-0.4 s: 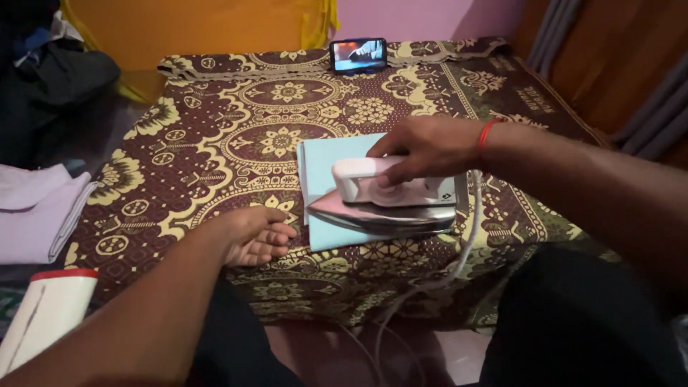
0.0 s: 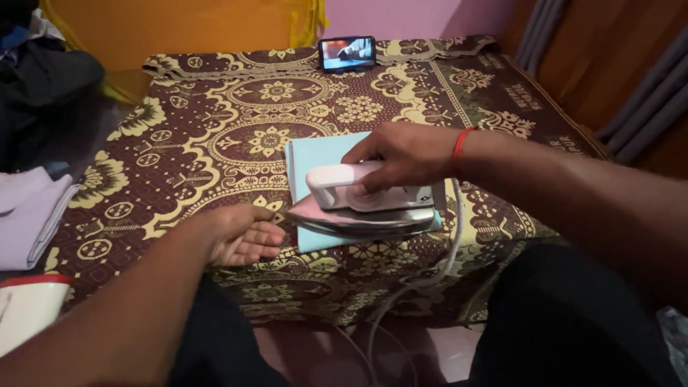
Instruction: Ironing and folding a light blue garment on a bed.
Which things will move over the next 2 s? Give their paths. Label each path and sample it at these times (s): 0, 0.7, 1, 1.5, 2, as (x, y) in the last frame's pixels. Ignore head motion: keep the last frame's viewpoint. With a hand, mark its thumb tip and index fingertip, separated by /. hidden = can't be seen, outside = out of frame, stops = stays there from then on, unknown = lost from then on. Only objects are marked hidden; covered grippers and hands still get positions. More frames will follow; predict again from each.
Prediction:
white and pink clothes iron: (368, 204) (368, 205) (375, 204) (371, 202) (382, 206)
left hand: (268, 213)/(280, 236) (283, 195)/(282, 214) (297, 186)/(292, 199) (299, 189)/(295, 195) (299, 191)/(295, 196)
right hand: (357, 192)/(345, 176) (361, 190)/(352, 177) (356, 193)/(356, 177) (349, 185)/(359, 178) (339, 176)/(368, 188)

